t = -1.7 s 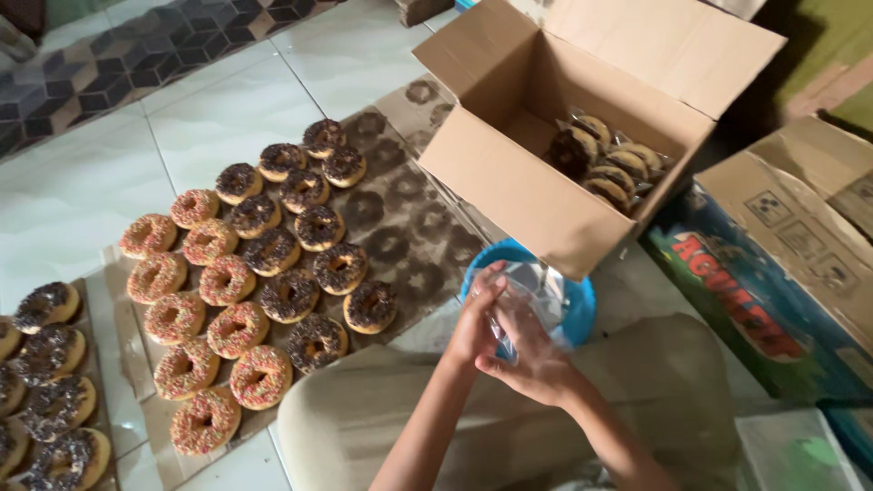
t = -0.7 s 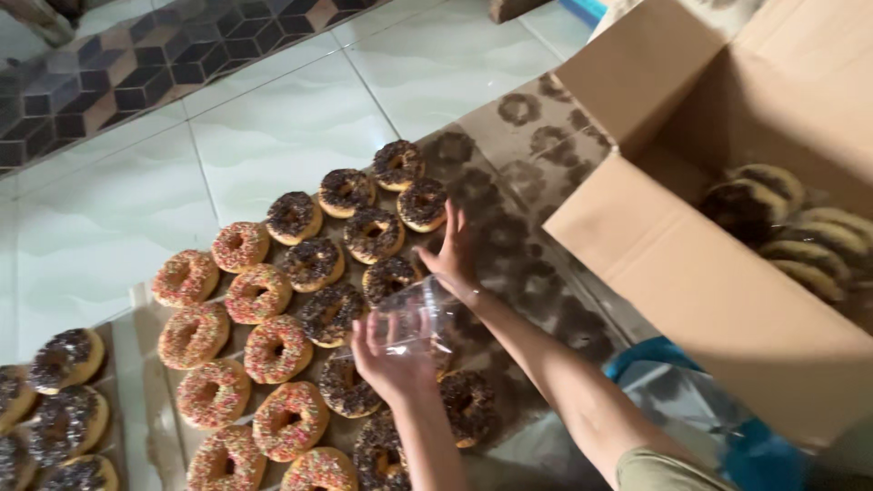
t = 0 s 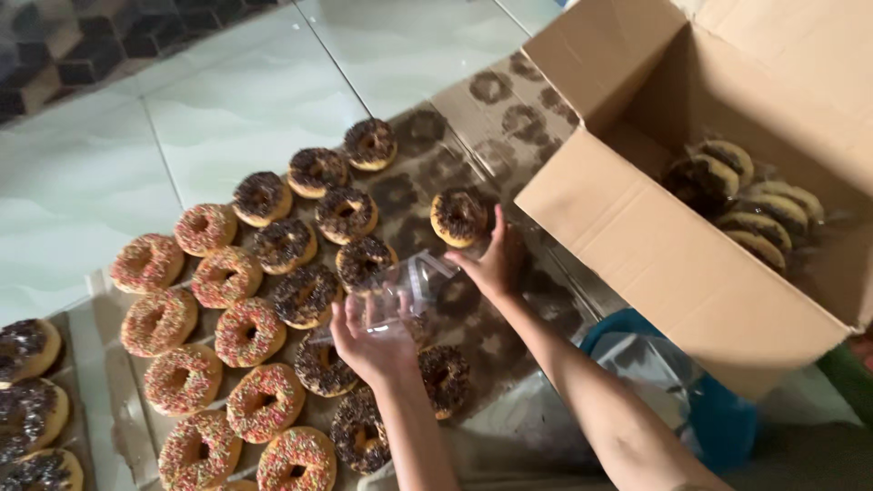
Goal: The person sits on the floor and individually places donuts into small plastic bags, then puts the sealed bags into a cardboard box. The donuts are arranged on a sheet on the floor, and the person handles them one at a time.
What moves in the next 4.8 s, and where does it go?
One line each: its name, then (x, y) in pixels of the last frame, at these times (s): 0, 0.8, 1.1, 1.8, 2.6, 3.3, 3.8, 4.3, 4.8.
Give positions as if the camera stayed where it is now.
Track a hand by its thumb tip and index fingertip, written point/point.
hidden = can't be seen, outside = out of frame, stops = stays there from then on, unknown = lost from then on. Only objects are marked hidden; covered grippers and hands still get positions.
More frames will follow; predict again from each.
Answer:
chocolate sprinkle donut: (460, 215) (555, 339) (629, 415) outside outside outside (581, 490) outside outside
small clear plastic bag: (398, 293) (451, 294) (558, 378) outside outside outside outside outside outside
left hand: (336, 304)/(354, 292) (372, 311)/(397, 285) (511, 395)/(495, 325) outside outside outside/(677, 483) outside/(596, 465) outside outside
right hand: (447, 255)/(499, 204) (563, 393)/(622, 300) (637, 485)/(722, 385) outside outside outside outside outside outside

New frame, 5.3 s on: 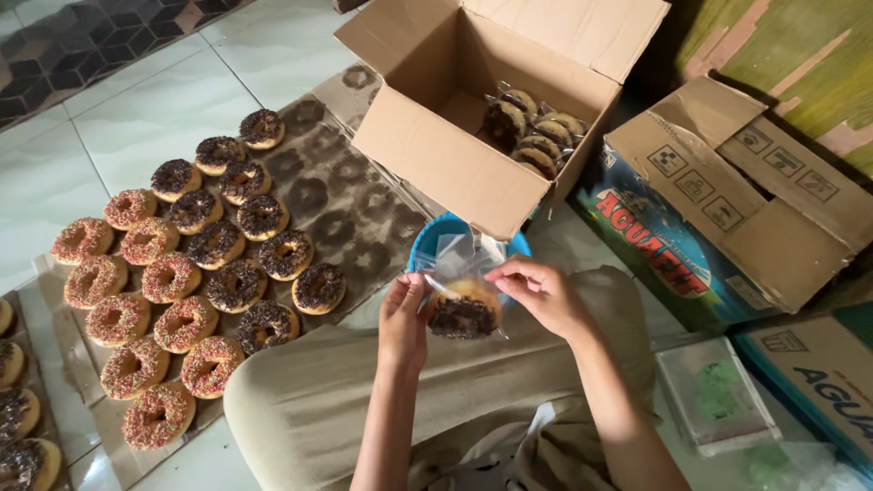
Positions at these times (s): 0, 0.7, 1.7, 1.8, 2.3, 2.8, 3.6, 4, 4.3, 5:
chocolate sprinkle donut: (464, 310) (449, 299) (488, 301) (492, 308) (455, 295) (529, 138) (483, 120) (491, 125) stops
small clear plastic bag: (464, 300) (448, 292) (488, 298) (489, 306) (455, 292) (527, 131) (480, 115) (488, 122) (495, 127) (495, 127)
left hand: (414, 280)/(422, 281) (396, 275)/(396, 278) (395, 282)/(395, 284) (405, 286)/(415, 273) (394, 273)/(425, 261) (424, 232)/(432, 225) (461, 295)/(455, 280) (460, 284)/(451, 270) (457, 269)/(456, 266) (425, 295)/(418, 293)
right hand: (500, 285)/(490, 281) (493, 287)/(479, 274) (507, 260)/(507, 266) (504, 256)/(502, 257) (551, 233)/(568, 203) (521, 161)/(536, 139) (496, 122)/(493, 117) (493, 124)/(497, 120) (494, 95)/(502, 105) (437, 293)/(436, 287)

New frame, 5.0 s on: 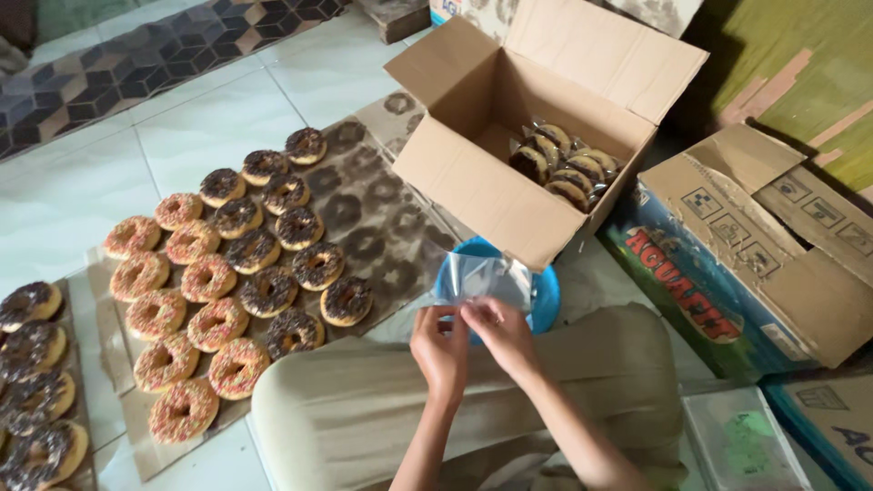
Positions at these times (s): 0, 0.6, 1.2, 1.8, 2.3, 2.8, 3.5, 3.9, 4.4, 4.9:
chocolate sprinkle donut: (306, 146) (306, 146) (306, 146) (306, 146) (306, 146) (306, 146) (300, 136) (326, 157) (358, 187) (380, 221)
small clear plastic bag: (467, 281) (480, 330) (448, 352) (453, 360) (387, 308) (377, 226) (274, 212) (278, 216) (278, 219) (287, 214)
left hand: (461, 310)/(455, 308) (457, 319)/(450, 286) (440, 320)/(436, 302) (440, 294)/(459, 309) (418, 270)/(446, 276) (346, 198)/(370, 191) (228, 211)/(247, 209) (230, 213)/(251, 211) (229, 220)/(253, 216) (234, 234)/(260, 227)
right hand: (471, 309)/(470, 303) (500, 299)/(493, 297) (478, 316)/(474, 291) (456, 301)/(466, 327) (394, 301)/(355, 276) (344, 260)/(341, 213) (295, 161)/(295, 131) (320, 180)/(317, 156) (345, 202)/(357, 152) (355, 226)/(397, 174)

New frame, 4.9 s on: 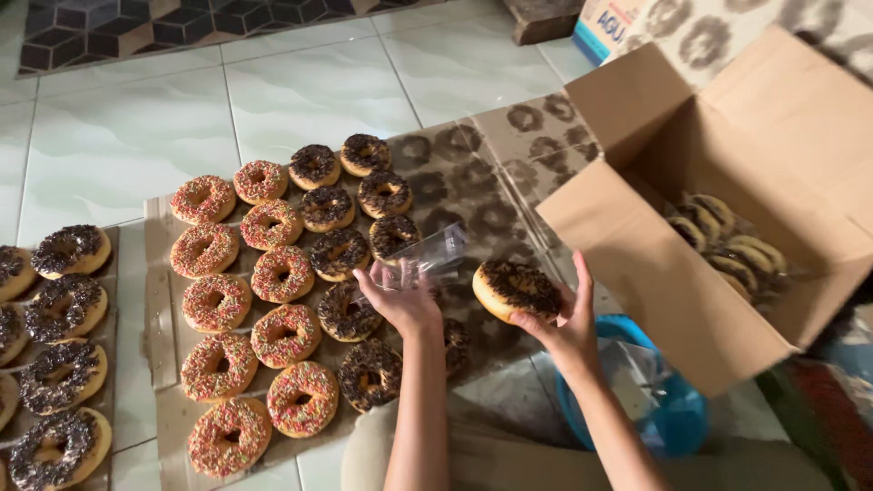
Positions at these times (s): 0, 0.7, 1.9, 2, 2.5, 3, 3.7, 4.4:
chocolate sprinkle donut: (517, 292) (564, 413) (560, 430) (562, 431) (572, 432) (545, 418) (556, 417) (596, 458)
small clear plastic bag: (420, 259) (549, 411) (587, 471) (589, 477) (596, 472) (563, 447) (571, 446) (625, 486)
left hand: (358, 273)/(380, 262) (530, 411)/(508, 364) (531, 441)/(572, 423) (529, 435)/(585, 420) (531, 439)/(589, 413) (521, 422)/(564, 397) (527, 417)/(569, 396) (559, 437)/(603, 431)
right hand: (520, 315)/(576, 256) outside/(670, 433) outside outside outside outside outside outside

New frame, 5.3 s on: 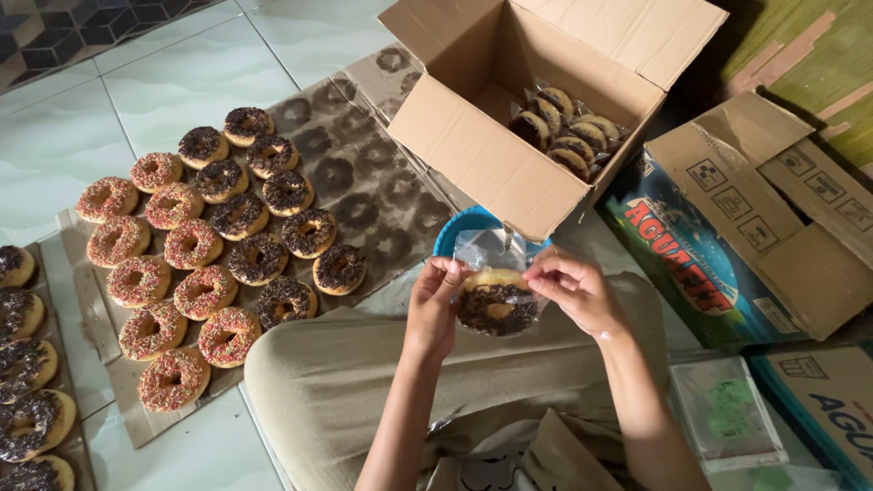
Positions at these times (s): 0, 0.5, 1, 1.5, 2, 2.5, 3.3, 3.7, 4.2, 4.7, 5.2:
chocolate sprinkle donut: (496, 301) (485, 293) (483, 285) (445, 268) (537, 95) (528, 126) (521, 131) stops
small clear plastic bag: (495, 295) (486, 283) (481, 281) (447, 266) (538, 90) (521, 121) (519, 129) stops
small clear plastic bag: hidden hidden hidden hidden hidden hidden hidden (473, 258) (482, 274) (499, 333) (503, 323)
left hand: (453, 267)/(456, 270) (439, 264)/(437, 265) (425, 258)/(420, 258) (385, 240)/(414, 232) (435, 209)/(424, 197) (439, 225)/(424, 225) (475, 268)/(476, 270) (464, 279)/(464, 276) (479, 309)/(451, 282) (482, 305)/(471, 290) (466, 292)/(459, 290)
right hand: (534, 283)/(529, 278) (533, 280)/(522, 268) (518, 252)/(515, 250) (544, 228)/(538, 223) (534, 113)/(550, 95) (530, 115)/(532, 114) (483, 286)/(479, 293) (493, 277)/(501, 268) (480, 295)/(481, 295) (543, 292)/(539, 303) (540, 282)/(511, 276)

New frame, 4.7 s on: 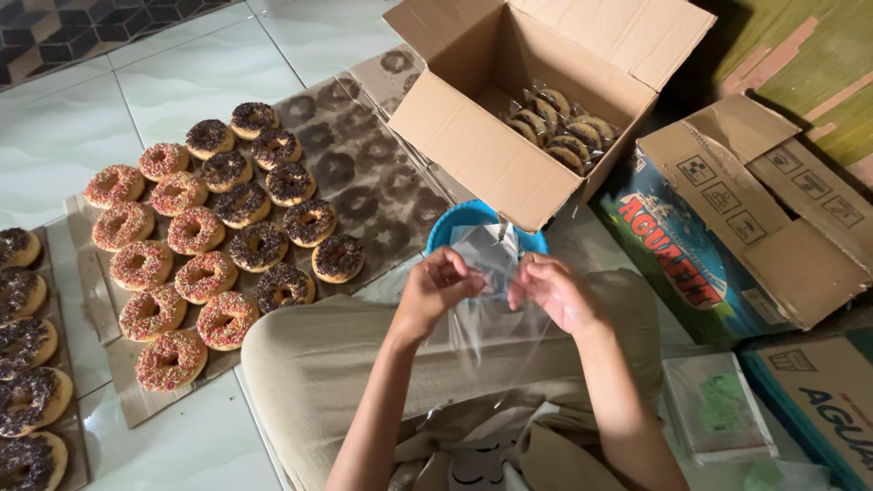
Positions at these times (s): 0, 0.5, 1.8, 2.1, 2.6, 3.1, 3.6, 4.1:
small clear plastic bag: (491, 311) (497, 305) (436, 266) (464, 269) (419, 255) (396, 245) (430, 267) (433, 260)
left hand: (475, 283)/(465, 269) (461, 275)/(455, 273) (407, 260)/(408, 225) (424, 238)/(438, 215) (387, 221)/(405, 214) (352, 217)/(377, 213) (399, 226)/(414, 211) (401, 229)/(420, 215)
right hand: (534, 272)/(531, 284) (532, 263)/(505, 258) (452, 273)/(424, 242) (426, 292)/(425, 240) (431, 307)/(420, 291) (444, 266)/(427, 254) (404, 270)/(397, 237) (416, 264)/(409, 246)

